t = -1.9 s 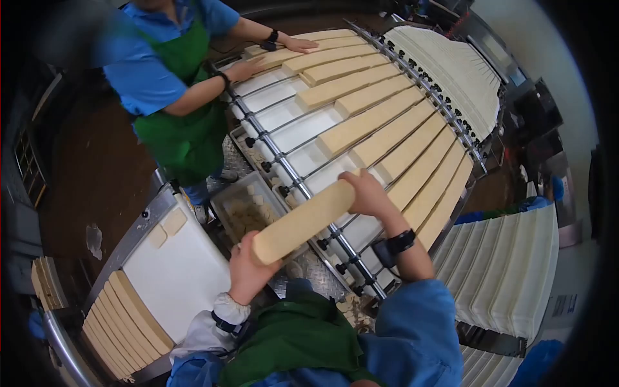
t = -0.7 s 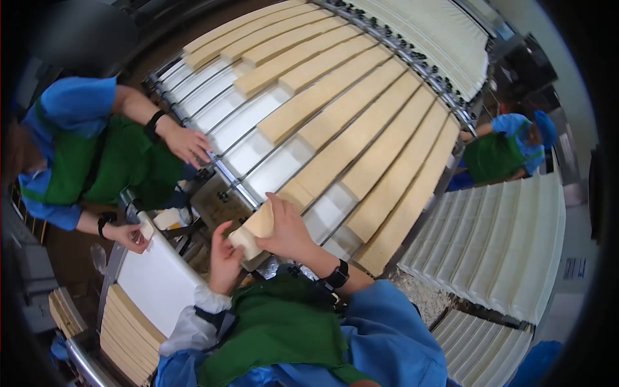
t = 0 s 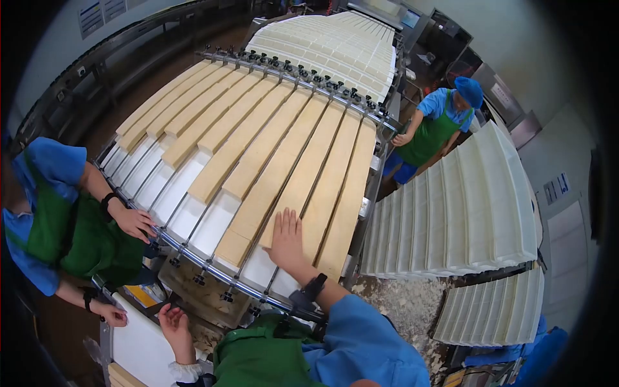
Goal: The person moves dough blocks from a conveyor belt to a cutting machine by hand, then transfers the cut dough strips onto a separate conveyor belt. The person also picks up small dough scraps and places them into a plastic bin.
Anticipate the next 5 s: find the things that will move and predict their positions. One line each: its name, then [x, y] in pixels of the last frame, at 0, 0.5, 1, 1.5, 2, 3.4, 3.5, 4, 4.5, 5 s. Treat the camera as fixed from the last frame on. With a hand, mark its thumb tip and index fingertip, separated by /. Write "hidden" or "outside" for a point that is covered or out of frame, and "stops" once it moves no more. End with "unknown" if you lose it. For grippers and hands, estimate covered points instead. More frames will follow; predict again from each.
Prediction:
long dough block: [124, 376] [124, 376] outside outside [161, 378] [196, 229] [195, 229] [208, 204] stops
small dough scrap: hidden hidden hidden hidden hidden [171, 272] [171, 277] [150, 295] hidden hidden
short stack of dough slices: hidden hidden hidden hidden hidden [184, 258] [182, 259] [193, 193] hidden hidden
left hand: [183, 316]/[169, 303] [176, 367]/[164, 364] outside outside outside [177, 275]/[164, 267] [175, 277]/[163, 267] [153, 299]/[135, 294] [158, 363]/[145, 362] outside
right hand: [264, 248]/[279, 214] [177, 304]/[158, 287] [128, 377]/[113, 367] [122, 373]/[110, 361] [168, 361]/[143, 334] [192, 256]/[197, 242] [187, 262]/[190, 239] [189, 206]/[194, 174] [195, 201]/[196, 175] [125, 351]/[111, 345]

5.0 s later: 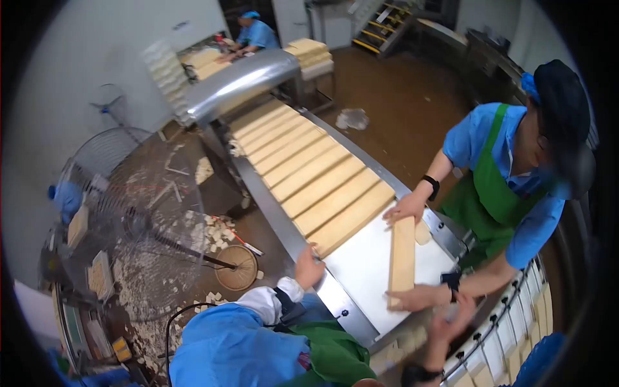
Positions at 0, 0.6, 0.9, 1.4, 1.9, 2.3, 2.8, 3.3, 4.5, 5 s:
long dough block: [352, 219] [349, 221] [352, 224] [372, 269] [430, 323] [492, 338] [494, 360] [498, 369] stops
long dough block: [324, 187] [324, 187] [324, 187] [324, 187] [324, 187] [324, 187] [324, 187] [324, 187] [345, 213] [361, 235]
left hand: [323, 262]/[315, 245] [320, 252]/[316, 231] [326, 259]/[324, 235] [332, 269]/[345, 247] [400, 309]/[413, 289] [485, 335]/[503, 317] [495, 345]/[494, 342] [496, 343]/[502, 335] [319, 246]/[312, 225] [332, 255]/[332, 232]
right hand: [446, 306]/[459, 294] [367, 198]/[382, 187] [372, 193]/[388, 188] [388, 280]/[419, 270] [445, 346]/[462, 337] [496, 358]/[510, 350] outside outside [358, 193]/[375, 185] [393, 220]/[414, 225]

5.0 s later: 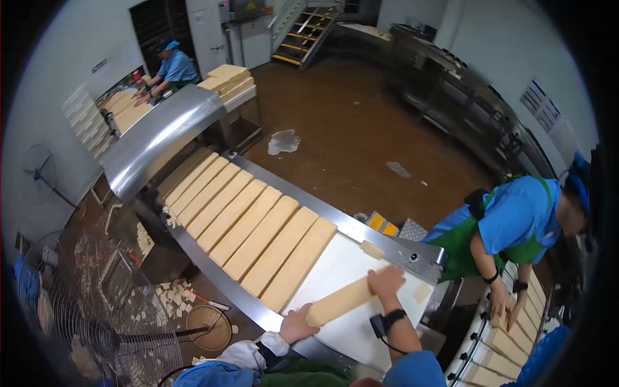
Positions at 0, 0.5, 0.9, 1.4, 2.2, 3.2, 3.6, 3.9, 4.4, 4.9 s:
long dough block: [342, 300] [364, 322] outside outside outside outside stops
long dough block: hidden hidden hidden hidden hidden [321, 283] [321, 283] [320, 279] [311, 281] [354, 315]
small dough scrap: hidden hidden hidden outside outside [427, 376] hidden hidden hidden hidden
left hand: [321, 330]/[311, 304] [332, 330]/[332, 308] outside/[427, 374] outside outside [417, 384]/[427, 375] [366, 353]/[367, 341] [299, 321]/[286, 305] [299, 320]/[283, 297] [322, 333]/[323, 307]
right hand: [369, 273]/[391, 270] [385, 326]/[394, 314] outside outside outside outside [415, 375]/[422, 362] [351, 287]/[356, 267] [323, 239]/[336, 231] [386, 297]/[405, 293]

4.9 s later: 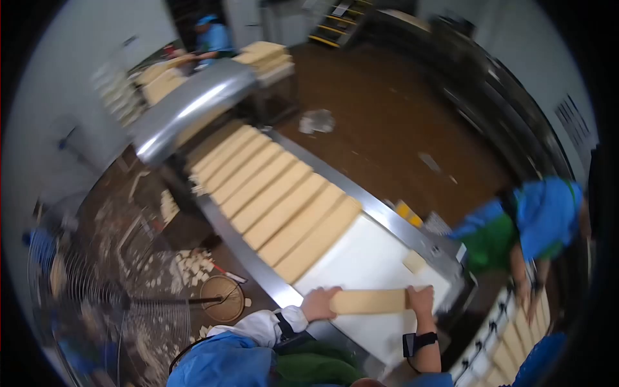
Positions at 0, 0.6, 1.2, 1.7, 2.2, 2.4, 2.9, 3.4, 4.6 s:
long dough block: [369, 301] [426, 366] outside outside outside outside outside outside hidden
long dough block: hidden hidden hidden hidden hidden hidden hidden [406, 357] [335, 259]
left hand: [334, 315]/[340, 289] [396, 356]/[413, 340] outside outside outside outside outside/[447, 385] [429, 380]/[439, 372] [313, 296]/[302, 273]
right hand: [404, 287]/[422, 286] [432, 382]/[449, 373] outside outside outside outside outside outside [352, 222]/[366, 213]

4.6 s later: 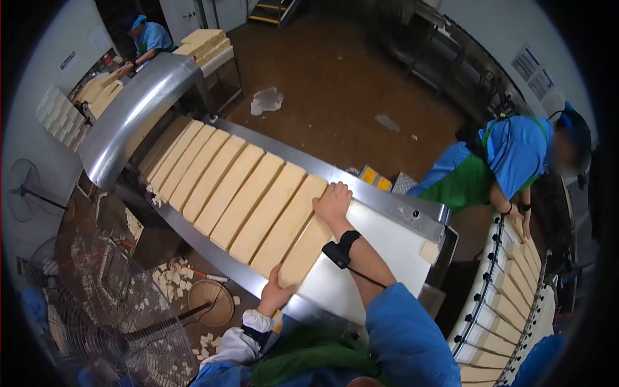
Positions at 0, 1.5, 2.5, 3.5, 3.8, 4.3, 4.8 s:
long dough block: [308, 246] [479, 360] [490, 362] stops
long dough block: [278, 212] [278, 212] [278, 212] [278, 212] [278, 212] [302, 238] [359, 283]
left hand: [295, 286]/[277, 264] [451, 365]/[468, 343] [461, 350]/[472, 335] [382, 324]/[381, 309] [301, 296]/[285, 283] [290, 286]/[268, 263] [320, 305]/[318, 275]
right hand: [318, 199]/[331, 187] [464, 362]/[474, 349] [466, 356]/[482, 349] [466, 326]/[476, 318] [365, 263]/[367, 247] [312, 197]/[324, 185] [381, 268]/[405, 261]

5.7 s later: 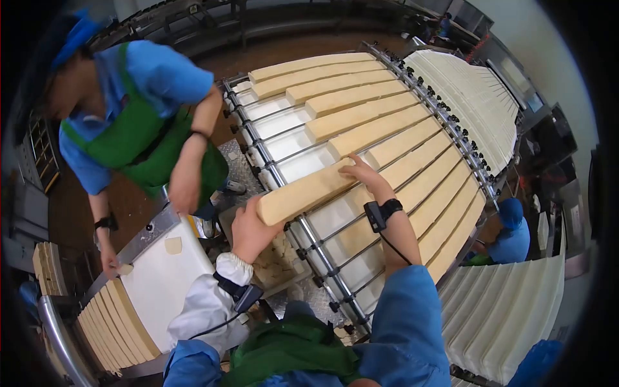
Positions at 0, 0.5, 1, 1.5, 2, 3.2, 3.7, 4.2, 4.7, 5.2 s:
long dough block: [308, 191] [332, 176] [354, 173] hidden hidden hidden hidden hidden hidden hidden
long dough block: [121, 322] [121, 322] [121, 322] [121, 322] [121, 322] [149, 314] [184, 307] [298, 234] [317, 224] [319, 229]
left hand: [281, 223]/[262, 197] [291, 196]/[281, 183] [261, 244]/[250, 227] [206, 328]/[199, 323] [164, 357]/[155, 357] [160, 345]/[147, 336] [181, 333]/[165, 319] [270, 271]/[253, 241] [284, 239]/[257, 223] [267, 262]/[263, 241]
right hand: [340, 170]/[347, 160] [306, 198]/[312, 183] [300, 204]/[292, 197] [303, 204]/[292, 191] [235, 268]/[224, 266] [141, 275]/[141, 255] [206, 295]/[195, 278] [341, 222]/[332, 194] [325, 235]/[332, 224] [313, 240]/[323, 218]

